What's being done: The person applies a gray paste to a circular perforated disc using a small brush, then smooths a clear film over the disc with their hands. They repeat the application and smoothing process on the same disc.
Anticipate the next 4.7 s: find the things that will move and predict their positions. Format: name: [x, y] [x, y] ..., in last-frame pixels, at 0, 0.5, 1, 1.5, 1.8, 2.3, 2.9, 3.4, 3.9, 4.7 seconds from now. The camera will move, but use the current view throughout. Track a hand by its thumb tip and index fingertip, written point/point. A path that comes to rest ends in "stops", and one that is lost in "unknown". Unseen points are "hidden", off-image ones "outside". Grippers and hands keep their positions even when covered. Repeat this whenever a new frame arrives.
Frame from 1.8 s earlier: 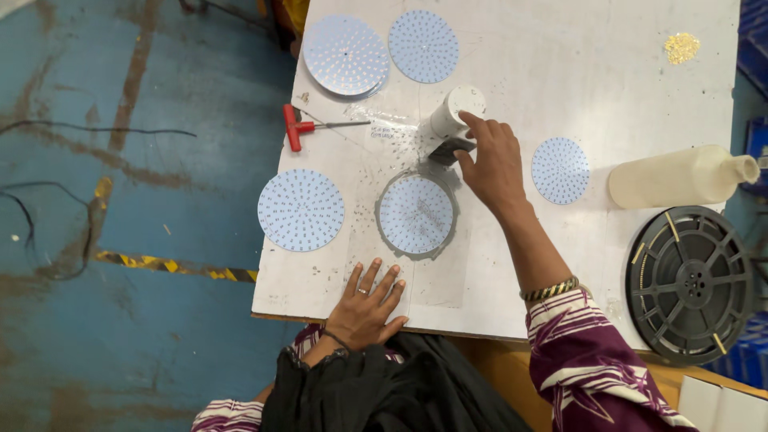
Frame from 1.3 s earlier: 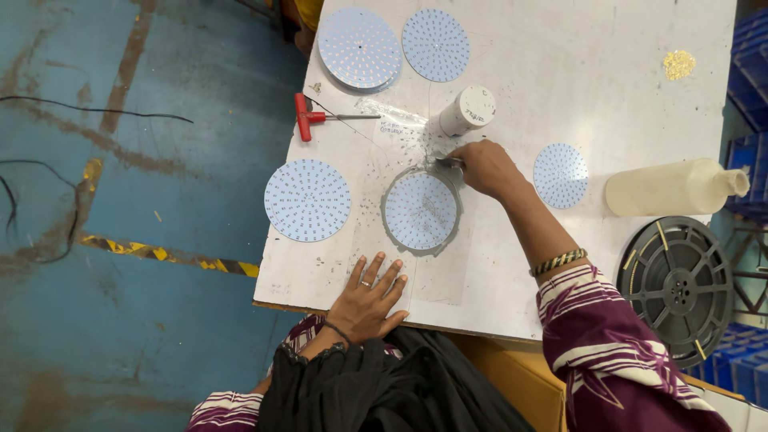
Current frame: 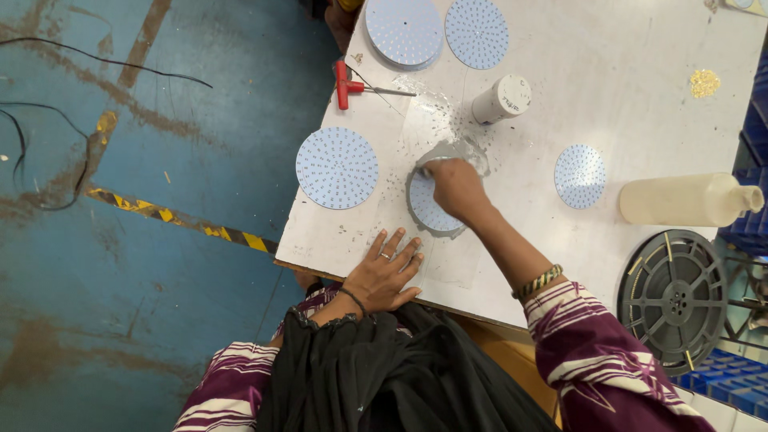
black paste scraper: [424, 172] [441, 238] [439, 166] [450, 242] [447, 174] [473, 208] [467, 173] [444, 228] [466, 156] [421, 220]
right hand: [441, 178]/[426, 172] [448, 237]/[429, 224] [458, 170]/[437, 158] [462, 242]/[441, 230] [463, 181]/[441, 171] [489, 214]/[466, 203] [480, 182]/[461, 169] [464, 234]/[442, 223] [481, 169]/[463, 149] [435, 216]/[415, 212]

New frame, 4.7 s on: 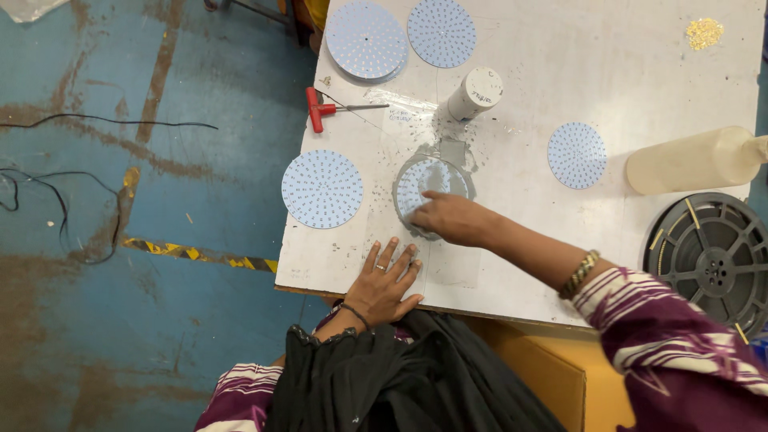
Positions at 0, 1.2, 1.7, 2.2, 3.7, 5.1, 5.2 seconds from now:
black paste scraper: [416, 226] [446, 171] [467, 231] [433, 180] [467, 153] [494, 124] [494, 124]
left hand: [420, 298]/[417, 262] [418, 301]/[415, 264] [420, 298]/[416, 263] [419, 301]/[416, 265] [413, 304]/[411, 266] [412, 294]/[434, 255] [414, 267]/[428, 252]
right hand: [429, 220]/[409, 218] [463, 167]/[436, 173] [485, 236]/[459, 224] [460, 175]/[430, 178] [470, 162]/[468, 121] [480, 262]/[497, 238] [494, 261]/[506, 235]

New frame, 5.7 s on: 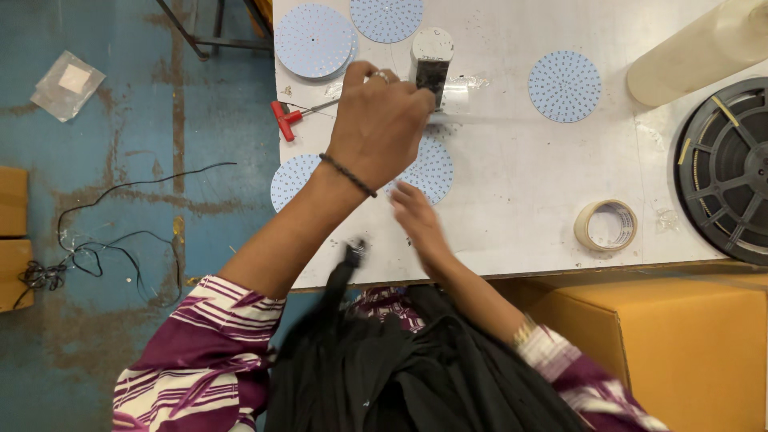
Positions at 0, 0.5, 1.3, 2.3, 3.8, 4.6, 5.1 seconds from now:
clear plastic stencil film: [444, 108] [443, 112] [449, 118] [418, 161] [413, 169] [456, 170] [440, 179]
pale blue perforated disc: [419, 172] [430, 175] [499, 197] [600, 167] stops
pale blue perforated disc: [313, 40] [313, 40] [313, 40] [313, 40] [360, 57] [481, 237] [470, 221]
left hand: [410, 113]/[416, 114] [418, 111]/[418, 115] [423, 114]/[420, 122] [397, 228]/[392, 235] [400, 248]/[403, 248] [440, 236]/[438, 237] [428, 259]/[431, 259]
right hand: [398, 208]/[399, 185] [337, 159]/[354, 135] [498, 197]/[514, 169] [514, 196]/[521, 162] [396, 10]/[391, 8] [458, 206]/[462, 203] [475, 252]/[502, 223]

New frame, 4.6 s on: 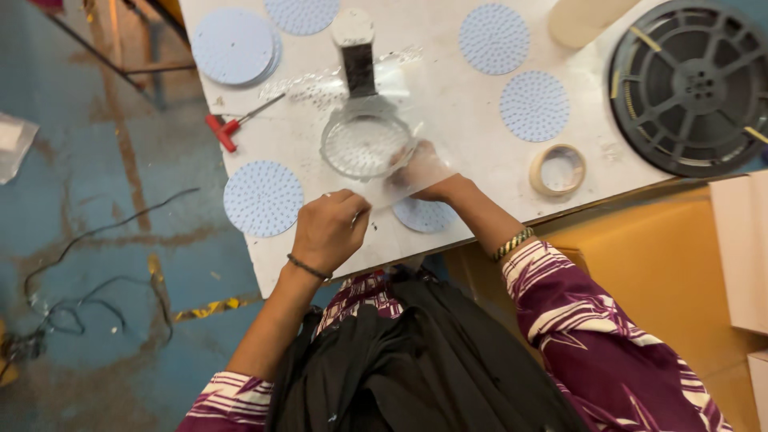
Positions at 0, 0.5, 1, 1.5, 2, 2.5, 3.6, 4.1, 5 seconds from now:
clear plastic stencil film: [366, 143] [358, 155] [361, 164] [364, 164] [367, 165] [366, 167] [348, 145] [344, 136] [365, 168]
pale blue perforated disc: [424, 204] [409, 190] [378, 179] [369, 170] stops
left hand: [365, 213]/[364, 213] [364, 238]/[366, 236] [365, 251]/[366, 236] [366, 249]/[368, 235] [369, 252]/[371, 237] [369, 253]/[371, 237] [348, 227]/[348, 207] [342, 211]/[344, 193] [365, 255]/[368, 240]
right hand: [396, 178]/[399, 174] [421, 220]/[441, 185] [412, 209]/[411, 175] [398, 200]/[407, 164] [403, 198]/[403, 161] [403, 199]/[402, 158] [404, 194]/[402, 161] [409, 186]/[403, 160] [407, 187]/[413, 156]

